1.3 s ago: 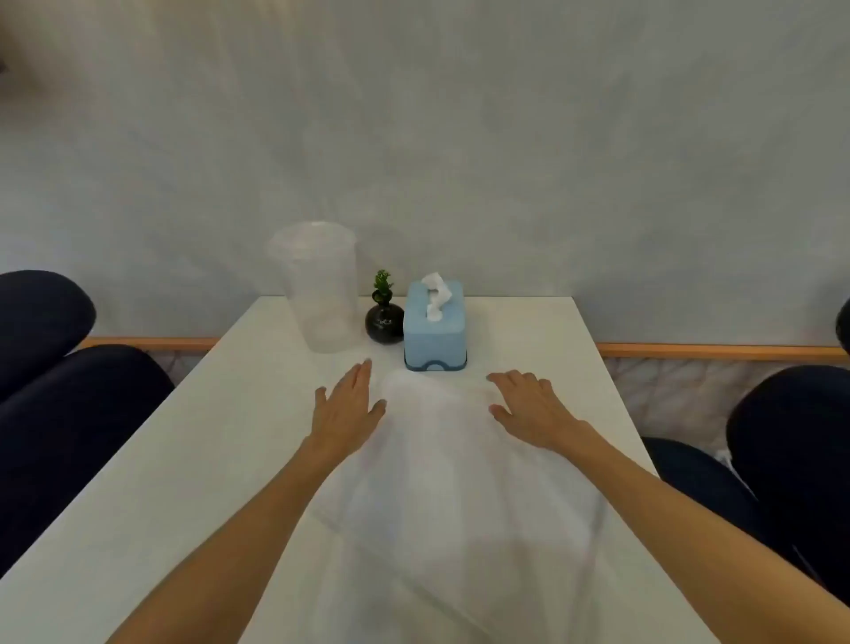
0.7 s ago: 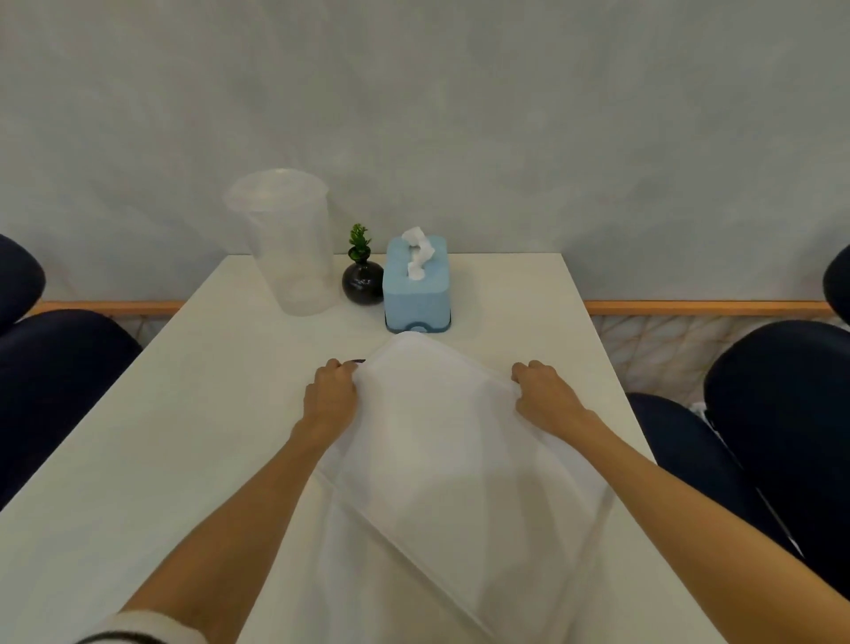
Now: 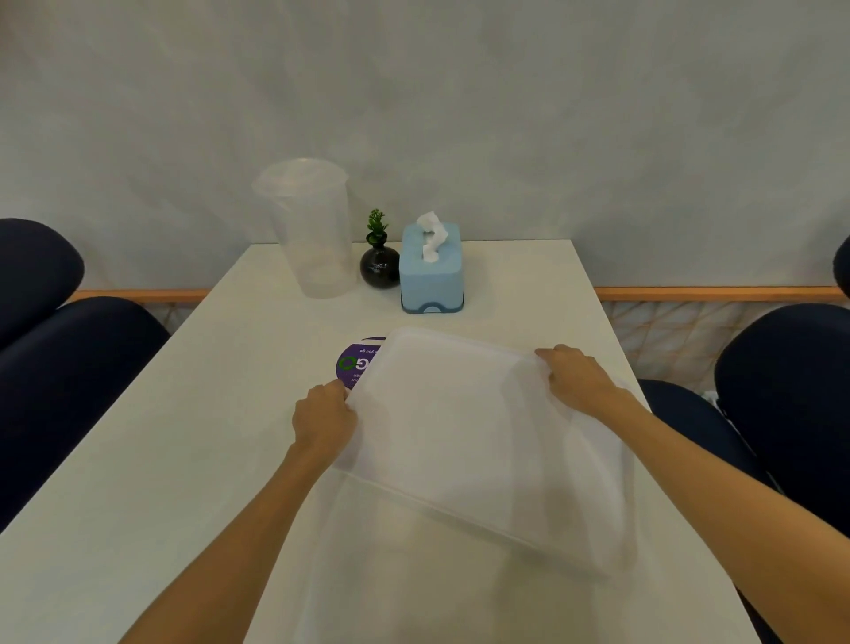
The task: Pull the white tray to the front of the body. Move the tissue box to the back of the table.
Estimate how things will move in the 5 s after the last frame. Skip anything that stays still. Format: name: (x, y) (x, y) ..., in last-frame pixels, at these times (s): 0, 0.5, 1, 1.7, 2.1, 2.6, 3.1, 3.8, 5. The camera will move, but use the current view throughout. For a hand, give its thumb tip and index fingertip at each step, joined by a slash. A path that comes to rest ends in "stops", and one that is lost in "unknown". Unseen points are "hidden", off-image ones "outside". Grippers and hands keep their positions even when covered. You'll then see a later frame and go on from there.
white rectangular tray: (478, 442) (482, 443) (482, 419) (489, 412) (499, 424) stops
light blue tissue box: (432, 268) (432, 268) (432, 268) (432, 268) (432, 268) (432, 268) (441, 273) (483, 269) (510, 239)
left hand: (336, 403)/(339, 400) (363, 401)/(349, 400) (347, 396)/(339, 404) (360, 391)/(355, 392) (371, 333)/(365, 335) (402, 262)/(384, 262) (421, 255)/(416, 254) (439, 255)/(439, 264) (474, 215)/(471, 227)
right hand: (560, 369)/(541, 350) (599, 390)/(596, 383) (625, 410)/(625, 405) (630, 410)/(638, 403) (589, 356)/(599, 336) (483, 258)/(487, 251) (464, 219)/(475, 216) (516, 238)/(528, 248) (555, 217)/(556, 221)

